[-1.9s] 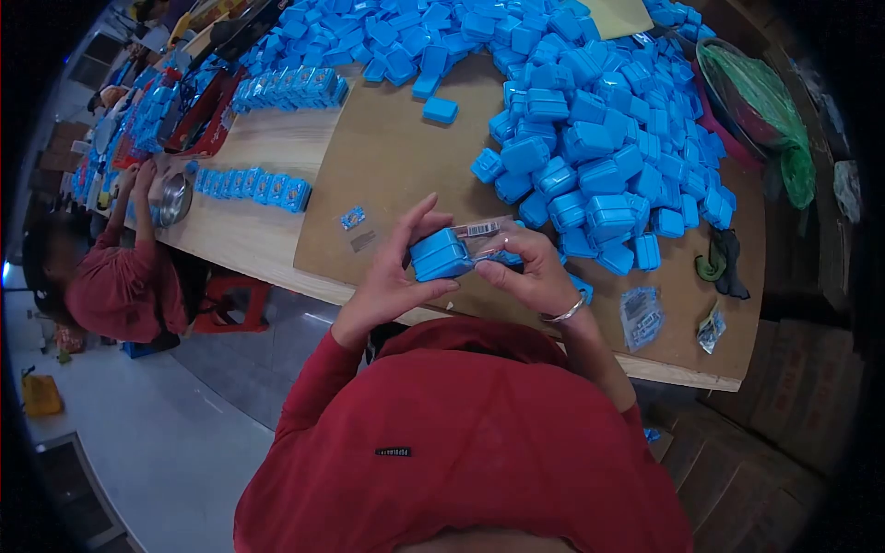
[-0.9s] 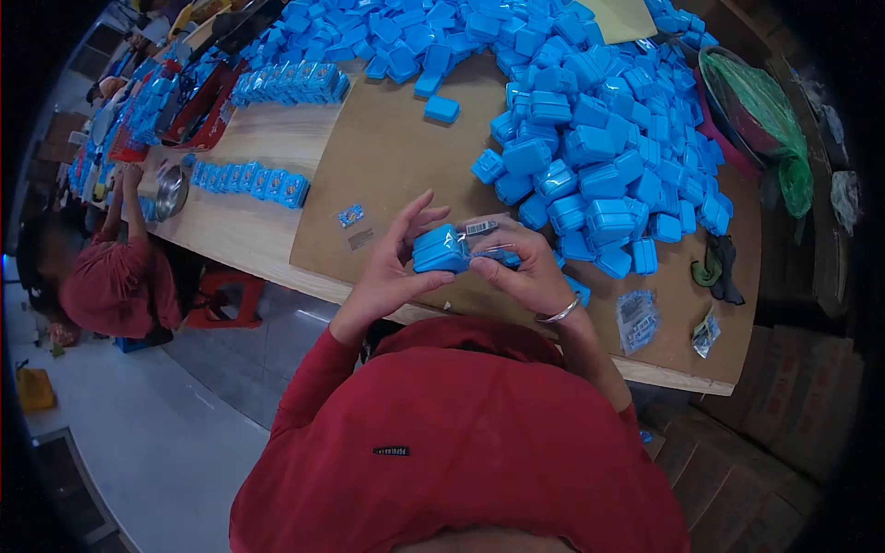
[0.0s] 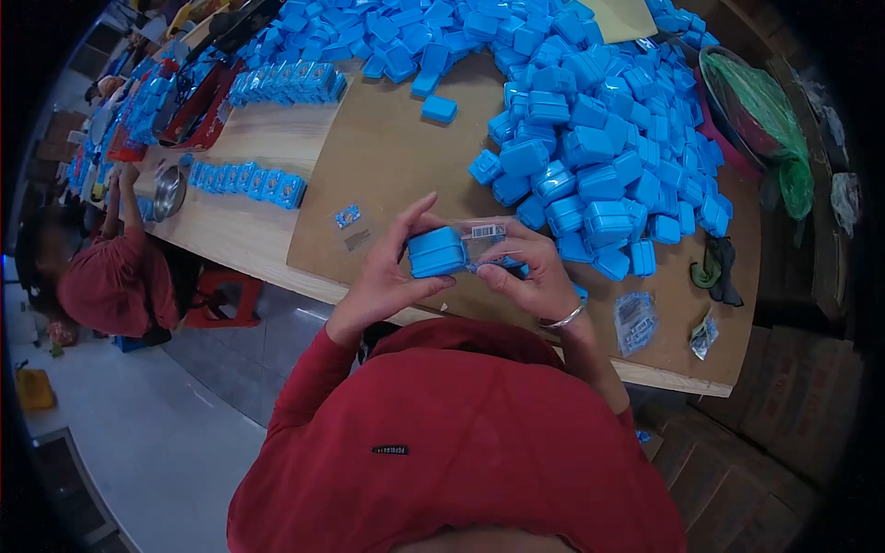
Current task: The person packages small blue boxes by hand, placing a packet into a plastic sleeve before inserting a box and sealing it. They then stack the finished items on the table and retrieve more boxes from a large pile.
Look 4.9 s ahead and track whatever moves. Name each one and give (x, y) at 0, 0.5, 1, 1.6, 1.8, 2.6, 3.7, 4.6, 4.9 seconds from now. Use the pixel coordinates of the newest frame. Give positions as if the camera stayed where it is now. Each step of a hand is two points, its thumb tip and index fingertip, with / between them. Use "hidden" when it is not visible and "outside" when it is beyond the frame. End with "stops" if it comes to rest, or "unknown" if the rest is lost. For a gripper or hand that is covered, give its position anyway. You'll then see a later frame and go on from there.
small blue plastic box: (436, 253) (444, 256) (453, 246) (459, 266) (458, 267) (454, 265) (460, 228) (355, 96) (368, 129)
clear printed plastic sleeve: (483, 242) (482, 239) (466, 212) (462, 220) (463, 219) (463, 228) (460, 228) (355, 96) (368, 129)
left hand: (447, 285)/(433, 196) (457, 287)/(440, 198) (457, 248)/(453, 211) (457, 260)/(461, 224) (459, 249)/(463, 221) (452, 256)/(452, 232) (461, 257)/(415, 192) (352, 102)/(337, 92) (363, 138)/(346, 124)
right hand: (479, 275)/(480, 262) (482, 262)/(482, 240) (446, 267)/(473, 184) (459, 292)/(481, 184) (453, 283)/(488, 176) (447, 297)/(466, 195) (446, 259)/(480, 165) (473, 227)/(469, 169) (459, 218)/(441, 173)

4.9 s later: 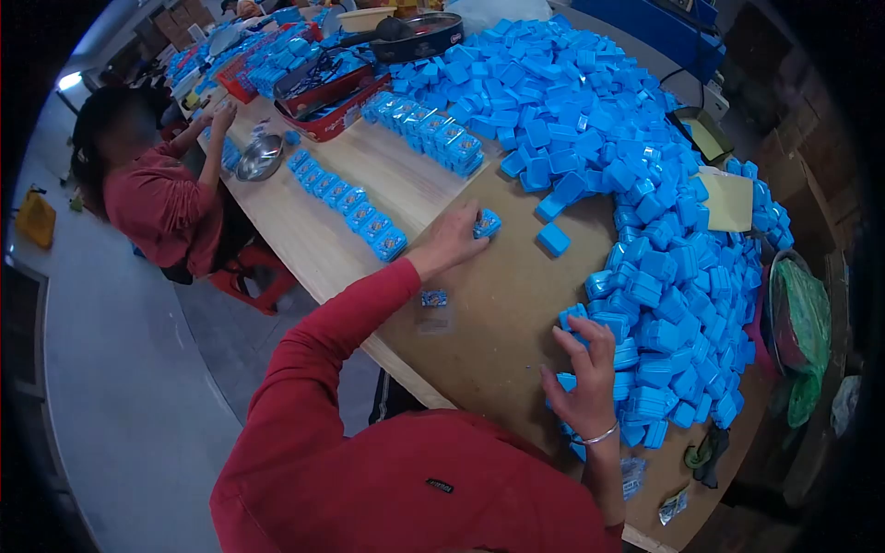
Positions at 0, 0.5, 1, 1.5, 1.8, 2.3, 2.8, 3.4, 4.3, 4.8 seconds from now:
small blue plastic box: (485, 224) (444, 270) (337, 144) (364, 98) (371, 99) (370, 99) (370, 99) (370, 99) hidden hidden
clear printed plastic sleeve: (485, 224) (444, 270) (337, 144) (364, 98) (371, 99) (370, 99) (370, 99) (370, 99) hidden hidden
left hand: (485, 238)/(476, 217) (439, 294)/(430, 264) (333, 147)/(323, 133) (361, 96)/(355, 83) (371, 85)/(367, 76) (440, 120)/(441, 106) (415, 110)/(428, 86) (432, 116)/(442, 100) (414, 112)/(417, 87) (421, 105)/(429, 85)
right hand: (550, 370)/(559, 334) (576, 320)/(573, 291) (498, 122)/(488, 108) (410, 95)/(395, 89) (403, 101)/(397, 98) (508, 89)/(508, 86) (563, 106)/(540, 77) (469, 129)/(463, 126) (631, 101)/(635, 67) (465, 115)/(445, 98)

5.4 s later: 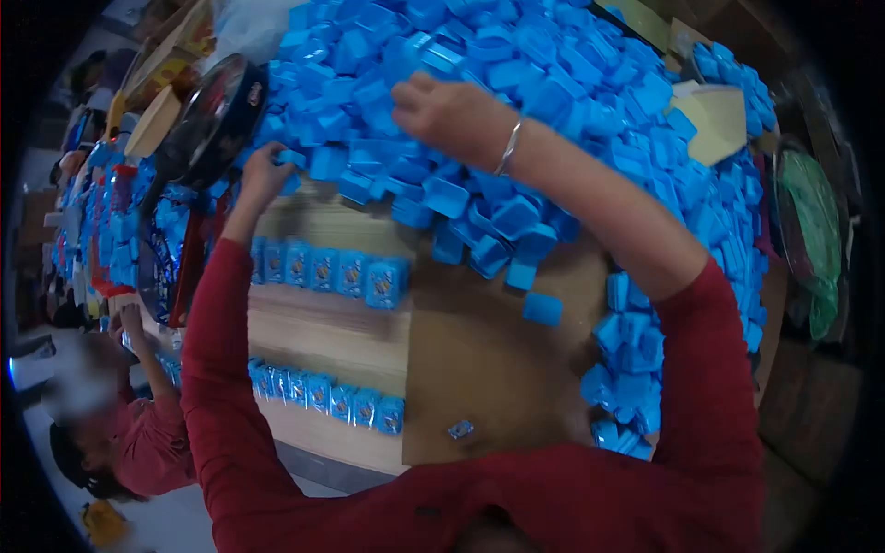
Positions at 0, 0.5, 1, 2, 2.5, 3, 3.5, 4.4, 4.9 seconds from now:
clear printed plastic sleeve: (463, 434) (463, 434) (463, 434) (530, 469) (601, 483) (634, 458) (618, 480) (637, 477) (633, 476)
small blue plastic box: hidden (606, 434) (606, 434) (606, 434) (606, 434) (597, 469) (600, 478) (606, 492) (604, 493)
left hand: (290, 164)/(284, 151) (531, 189)/(524, 147) (567, 416)/(581, 395) (522, 490)/(520, 490) (587, 500)/(591, 488) (605, 482)/(600, 460) (606, 492)/(600, 475) (609, 508)/(601, 498) (608, 509)/(603, 498)
right hand: (419, 120)/(413, 115) (748, 248)/(751, 242) (715, 429)/(715, 427) (539, 486)/(543, 476) (614, 496)/(615, 493) (639, 475)/(643, 470) (624, 496)/(630, 491) (634, 500)/(637, 493) (634, 498)/(637, 490)

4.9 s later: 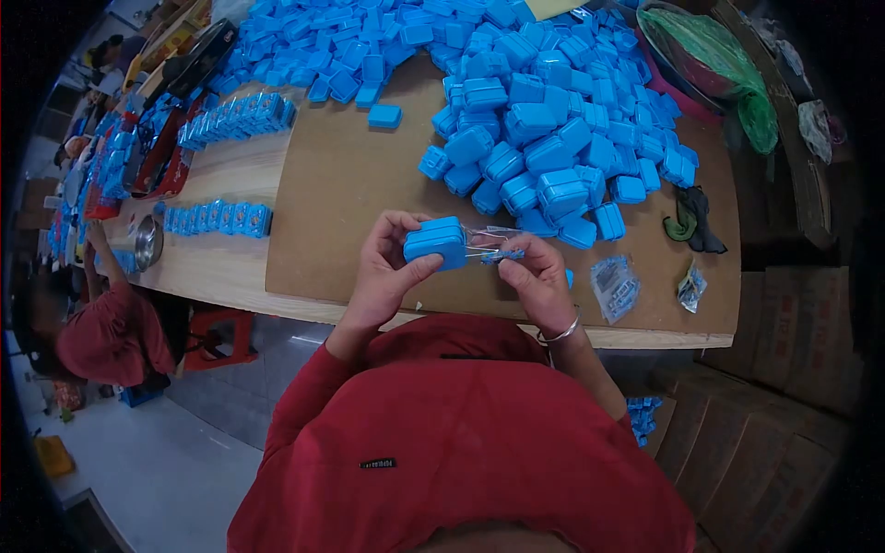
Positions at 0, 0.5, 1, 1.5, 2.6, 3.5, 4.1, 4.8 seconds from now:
clear printed plastic sleeve: (494, 245) (493, 249) (494, 249) (480, 230) (416, 225) (271, 171) (175, 136) (175, 129)
small blue plastic box: (434, 243) (436, 242) (444, 258) (452, 239) (420, 226) (273, 171) (174, 136) (174, 128)
left hand: (439, 260)/(418, 227) (440, 260)/(417, 227) (446, 275)/(430, 238) (452, 257)/(427, 224) (421, 238)/(410, 211) (278, 180)/(257, 173) (181, 136)/(163, 142) (177, 123)/(164, 135)
right hand: (498, 267)/(497, 251) (487, 274)/(487, 261) (483, 273)/(484, 257) (450, 277)/(507, 193) (414, 256)/(434, 174) (412, 246)/(403, 198) (373, 221)/(355, 198) (363, 212)/(348, 191)

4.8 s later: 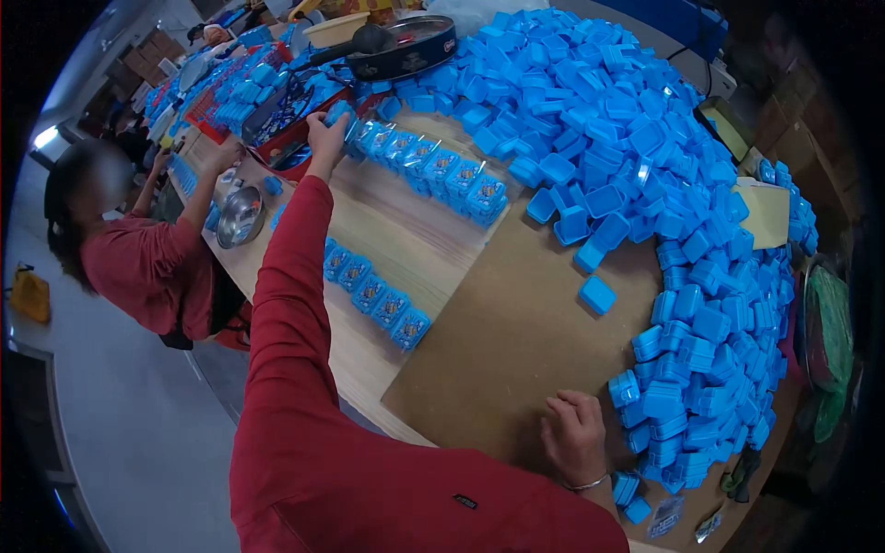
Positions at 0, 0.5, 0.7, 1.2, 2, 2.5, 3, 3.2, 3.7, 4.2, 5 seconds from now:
small blue plastic box: hidden hidden hidden (697, 295) (564, 417) (553, 400) stops
bundle of clear printed sleeves: (666, 516) (666, 516) (666, 516) (666, 516) (635, 517) (559, 467) (555, 461) (559, 470) stops
clear printed plastic sleeve: hidden hidden hidden hidden hidden hidden hidden hidden (561, 451) (588, 483) (583, 442)
left hand: (347, 114)/(322, 115) (362, 115)/(333, 101) (451, 112)/(438, 89) (713, 319)/(716, 291) (581, 446)/(587, 420) (551, 441)/(551, 441) (523, 435)/(526, 416) (522, 433)/(529, 413) (549, 450)/(538, 453) (578, 480)/(564, 487) (547, 411)/(534, 390)
right hand: (554, 422)/(557, 403) (654, 425)/(666, 412) (727, 409)/(738, 400) (685, 524)/(693, 521) (642, 529)/(648, 523) (569, 476)/(585, 458) (567, 430)/(574, 429) (578, 437)/(584, 430) (579, 451)/(580, 449) (600, 488)/(602, 479) (589, 449)/(597, 439)

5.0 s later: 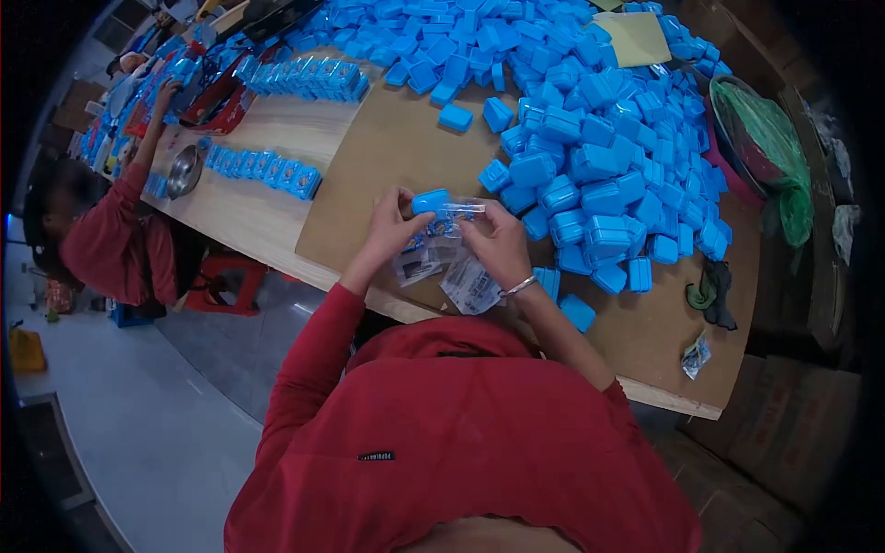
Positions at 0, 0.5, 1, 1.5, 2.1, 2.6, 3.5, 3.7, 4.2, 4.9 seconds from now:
small blue plastic box: (430, 205) (416, 212) (421, 222) (420, 214) (427, 208) (407, 203) (271, 194) (250, 187) (286, 174) (289, 172)
small stack of clear printed sleeves: (419, 259) (419, 259) (419, 259) (419, 259) (419, 259) (419, 259) (419, 259) (419, 259) (419, 259) (389, 243)
clear printed plastic sleeve: (456, 218) (453, 208) (458, 205) (454, 202) (435, 197) (407, 203) (271, 194) (250, 187) (285, 174) (289, 172)
left hand: (425, 211)/(410, 198) (403, 215)/(406, 200) (409, 229)/(418, 203) (411, 229)/(416, 193) (434, 200)/(438, 187) (410, 211)/(408, 200) (265, 200)/(263, 199) (249, 193)/(246, 195) (281, 179)/(280, 180) (384, 238)/(378, 227)
right hand: (466, 224)/(472, 215) (452, 210)/(450, 205) (451, 207)/(450, 206) (453, 221)/(459, 216) (424, 236)/(445, 150) (408, 225)/(411, 150) (273, 201)/(264, 152) (309, 196)/(310, 149) (314, 197)/(313, 156) (411, 229)/(412, 221)

